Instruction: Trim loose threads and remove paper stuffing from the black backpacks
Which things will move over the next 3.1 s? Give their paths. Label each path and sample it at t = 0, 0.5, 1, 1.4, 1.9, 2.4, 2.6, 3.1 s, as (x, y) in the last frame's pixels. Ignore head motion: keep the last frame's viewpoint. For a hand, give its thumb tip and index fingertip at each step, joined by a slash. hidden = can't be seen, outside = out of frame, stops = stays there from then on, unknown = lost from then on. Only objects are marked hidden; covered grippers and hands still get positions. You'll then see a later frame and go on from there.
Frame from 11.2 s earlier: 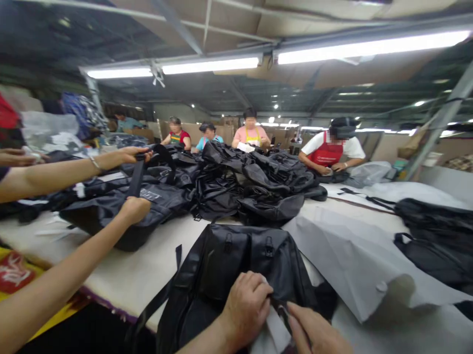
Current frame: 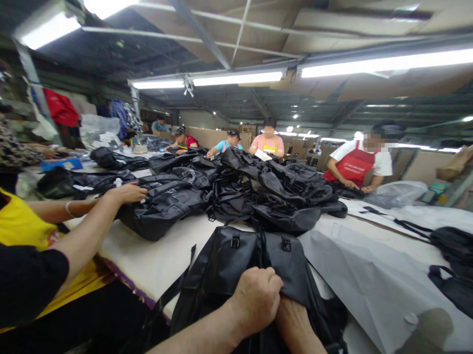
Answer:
black backpack with two buckled pockets: (248, 293) (257, 296) (257, 294) (258, 300) (254, 303) (243, 303) stops
left hand: (275, 291)/(278, 291) (273, 300)/(282, 299) (281, 267)/(284, 241) (255, 288)/(259, 261) (202, 347)/(202, 310) outside/(211, 334) outside/(210, 334) outside/(205, 333)

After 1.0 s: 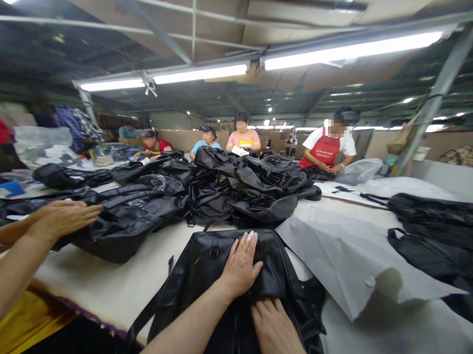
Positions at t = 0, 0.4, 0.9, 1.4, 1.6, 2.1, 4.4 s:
black backpack with two buckled pockets: (235, 295) (236, 301) (232, 304) (219, 309) (219, 307) (224, 306) (233, 311)
left hand: (259, 261)/(259, 234) (232, 290)/(232, 261) outside/(176, 327) outside/(189, 350) outside/(187, 350) outside/(182, 350) (249, 258)/(249, 241)
right hand: (253, 314)/(252, 307) (284, 308)/(276, 295) unknown

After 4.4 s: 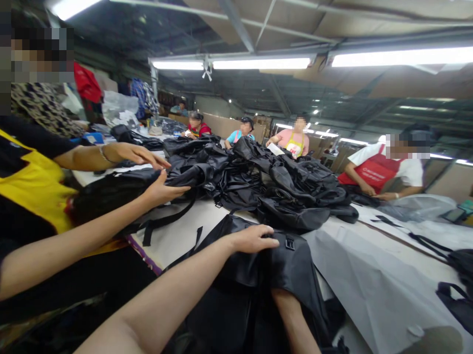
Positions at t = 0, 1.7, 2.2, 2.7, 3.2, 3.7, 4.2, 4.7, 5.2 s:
black backpack with two buckled pockets: (255, 293) (257, 262) (257, 272) (250, 300) (256, 308) (281, 319) (291, 324) (293, 325) (294, 329)
left hand: (280, 253)/(279, 239) (297, 245)/(285, 238) (256, 206)/(253, 216) (187, 296)/(181, 313) (195, 293)/(195, 298) (247, 281)/(242, 253) (276, 272)/(276, 262) (261, 265)/(266, 259) (275, 273)/(268, 276)

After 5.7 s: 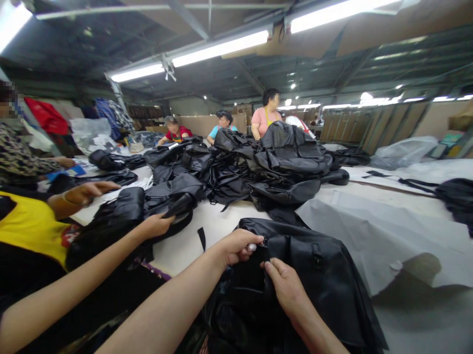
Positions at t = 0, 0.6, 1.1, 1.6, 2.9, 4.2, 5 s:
black backpack with two buckled pockets: (290, 290) (286, 289) (282, 288) (282, 286) (288, 285) (281, 285) (279, 280)
left hand: (266, 238)/(254, 243) (264, 236)/(258, 245) (269, 264)/(263, 261) (262, 258)/(263, 262) (267, 253)/(265, 256) (258, 261)/(263, 264) (259, 259)/(262, 265)
right hand: (263, 263)/(263, 275) (263, 259)/(266, 274) (268, 242)/(270, 246) (269, 236)/(269, 241) (279, 278)/(268, 269) (265, 261)/(268, 247) (267, 248)/(268, 247)

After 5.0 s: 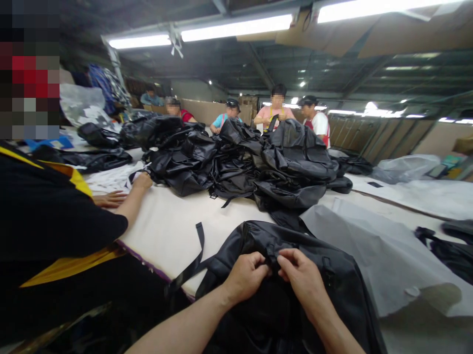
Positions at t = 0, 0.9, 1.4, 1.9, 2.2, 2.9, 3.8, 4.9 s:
black backpack with two buckled pockets: (288, 293) (289, 297) (289, 299) (291, 311) (296, 332) (301, 346) (308, 342) (294, 306)
left hand: (266, 267)/(268, 272) (268, 263)/(263, 271) (266, 267)/(266, 276) (269, 262)/(268, 274) (262, 264)/(262, 258) outside outside (333, 261)/(325, 269)
right hand: (276, 256)/(276, 254) (271, 252)/(273, 249) (273, 257)/(272, 253) (334, 273)/(327, 269) outside outside outside (336, 298)/(342, 320)

